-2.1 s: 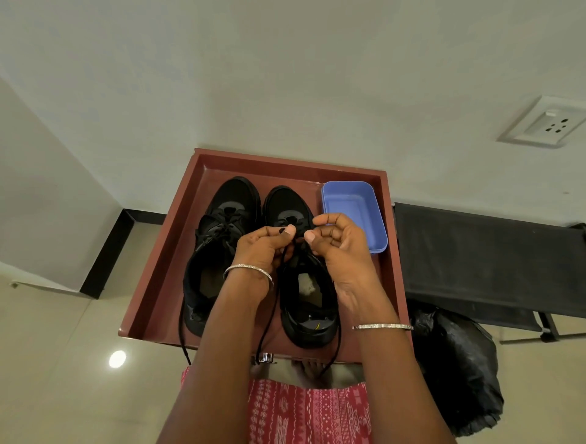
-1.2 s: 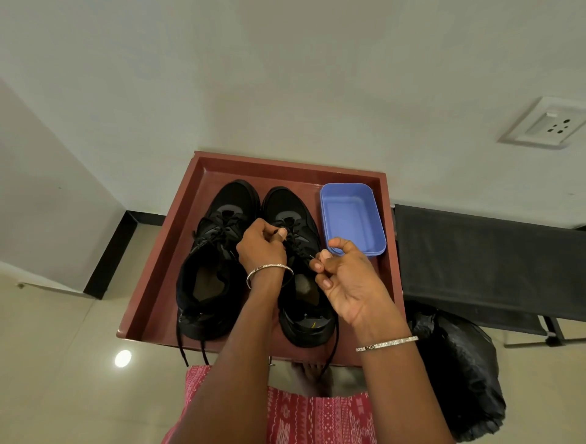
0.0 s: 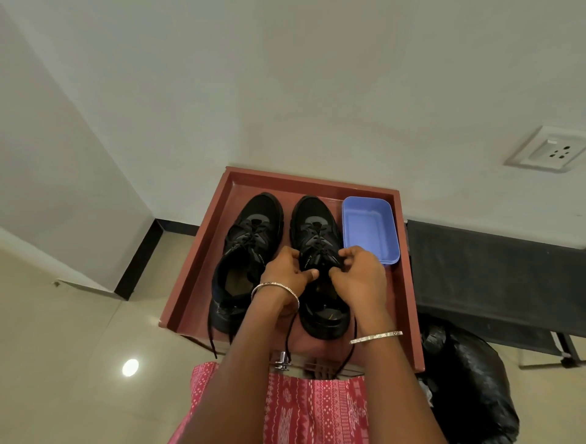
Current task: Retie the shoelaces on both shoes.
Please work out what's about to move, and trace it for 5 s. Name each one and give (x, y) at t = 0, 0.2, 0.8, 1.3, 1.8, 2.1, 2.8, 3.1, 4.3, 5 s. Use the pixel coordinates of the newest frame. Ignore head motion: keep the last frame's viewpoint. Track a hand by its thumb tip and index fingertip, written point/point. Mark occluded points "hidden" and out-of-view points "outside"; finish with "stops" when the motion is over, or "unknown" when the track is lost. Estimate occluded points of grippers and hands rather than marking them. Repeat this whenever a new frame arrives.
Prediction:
black sneaker (left shoe): (245, 256) (245, 256) (249, 264) (258, 267) stops
black sneaker (right shoe): (320, 264) (287, 254) stops
left hand: (316, 271)/(300, 256) (282, 249)/(277, 242) (240, 277)/(240, 255) (252, 283)/(245, 262) (244, 229)/(245, 237) (252, 242)/(252, 245) (255, 250)/(258, 242) (254, 249)/(255, 245) (251, 241)/(258, 242) (258, 253)/(255, 241)
right hand: (333, 268)/(338, 252) (308, 250)/(302, 241) (260, 244)/(262, 249) (298, 203)/(303, 190) (307, 242)/(311, 253) (280, 241)/(276, 238) (278, 244)/(272, 243) (277, 250)/(268, 244) (274, 243)/(270, 242) (276, 253)/(273, 248)

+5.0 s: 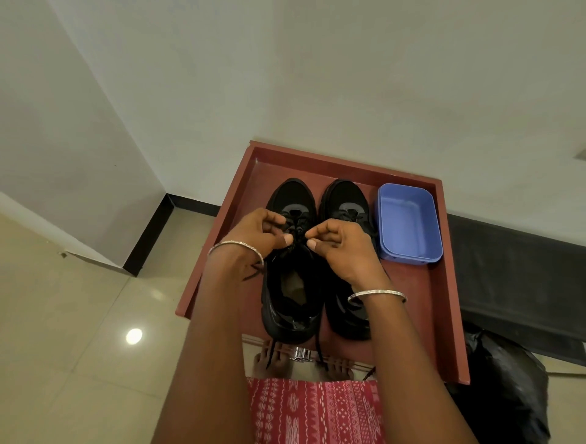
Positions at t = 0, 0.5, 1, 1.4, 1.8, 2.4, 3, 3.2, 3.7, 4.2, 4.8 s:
left hand: (289, 241)/(285, 227) (293, 256)/(283, 238) (280, 235)/(282, 233) (285, 242)/(286, 232) (290, 237)/(293, 236) (285, 228)/(290, 228) (283, 224)/(283, 226) (290, 249)/(275, 243) (314, 254)/(285, 221) (320, 258)/(288, 219) (297, 261)/(266, 254)
right hand: (309, 242)/(306, 236) (313, 232)/(309, 237) (309, 235)/(307, 234) (312, 232)/(309, 229) (305, 238)/(305, 235) (303, 236)/(304, 235) (308, 233)/(308, 235) (313, 232)/(312, 236) (342, 206)/(339, 197) (409, 72)/(389, 34) (409, 96)/(373, 84)

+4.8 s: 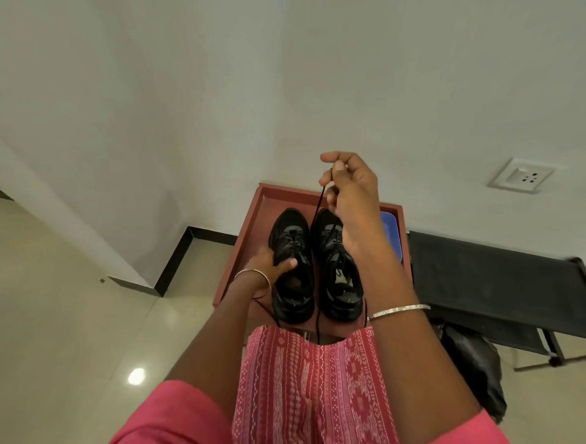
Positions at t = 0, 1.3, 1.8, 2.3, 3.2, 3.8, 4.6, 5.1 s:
black sneaker (left shoe): (292, 260) (288, 256) (290, 256) (291, 273) stops
right hand: (341, 166)/(324, 161) (280, 269)/(312, 258) (278, 268)/(310, 258) (337, 220)/(331, 221) (343, 53)/(344, 70) (321, 52)/(328, 63) (351, 54)/(330, 94) (371, 36)/(358, 100)

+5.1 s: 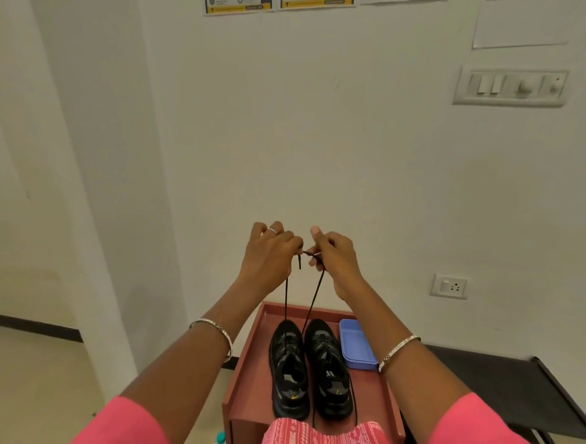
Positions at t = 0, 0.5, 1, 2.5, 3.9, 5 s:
black sneaker (left shoe): (289, 368) (289, 368) (289, 368) (290, 357) stops
left hand: (288, 245)/(291, 250) (285, 238)/(283, 243) (271, 251)/(266, 261) (286, 356)/(283, 354) (282, 332)/(286, 343) (286, 333)/(287, 335)
right hand: (313, 228)/(312, 248) (313, 244)/(312, 256) (354, 272)/(354, 277) (303, 352)/(305, 348) (300, 334)/(296, 343) (296, 335)/(293, 331)

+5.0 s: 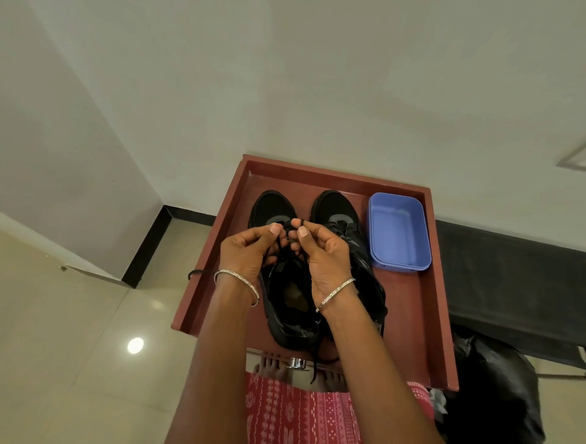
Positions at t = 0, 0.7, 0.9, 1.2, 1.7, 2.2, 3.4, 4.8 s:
left hand: (279, 226)/(281, 229) (286, 236)/(289, 230) (288, 238)/(282, 226) (286, 239)/(282, 238) (289, 246)/(291, 242) (281, 233)/(279, 235) (263, 238)/(259, 242) (325, 334)/(299, 310)
right hand: (299, 230)/(292, 224) (299, 234)/(306, 234) (294, 235)/(292, 235) (291, 230)/(287, 236) (300, 228)/(299, 233) (295, 230)/(295, 235) (311, 260)/(307, 266) (343, 336)/(352, 303)

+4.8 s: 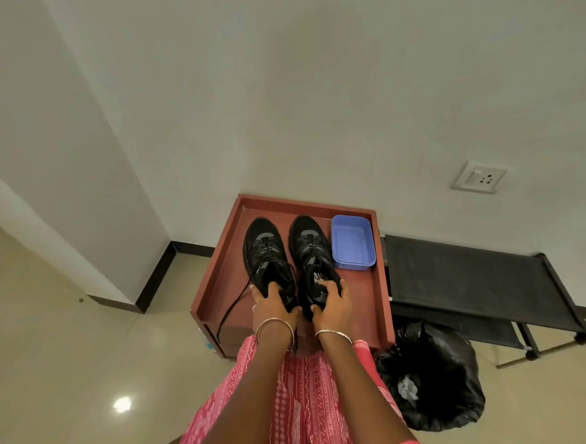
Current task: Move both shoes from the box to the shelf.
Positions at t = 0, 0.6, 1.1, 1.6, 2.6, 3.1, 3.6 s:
black sneaker (left shoe): (268, 261) (273, 240) (279, 210) (370, 165) (436, 242) (429, 252) (447, 217)
black sneaker (right shoe): (313, 259) (310, 243) (326, 218) (420, 191) (472, 251) (466, 256) (488, 219)
left hand: (299, 308)/(280, 293) (293, 291)/(280, 287) (295, 275)/(278, 271) (378, 228)/(362, 221) (460, 318)/(445, 300) (435, 304)/(424, 292) (418, 224)/(400, 209)
right hand: (313, 311)/(317, 287) (299, 303)/(312, 292) (317, 288)/(335, 279) (406, 256)/(427, 252) (478, 301)/(484, 297) (491, 302)/(482, 296) (479, 250)/(467, 250)

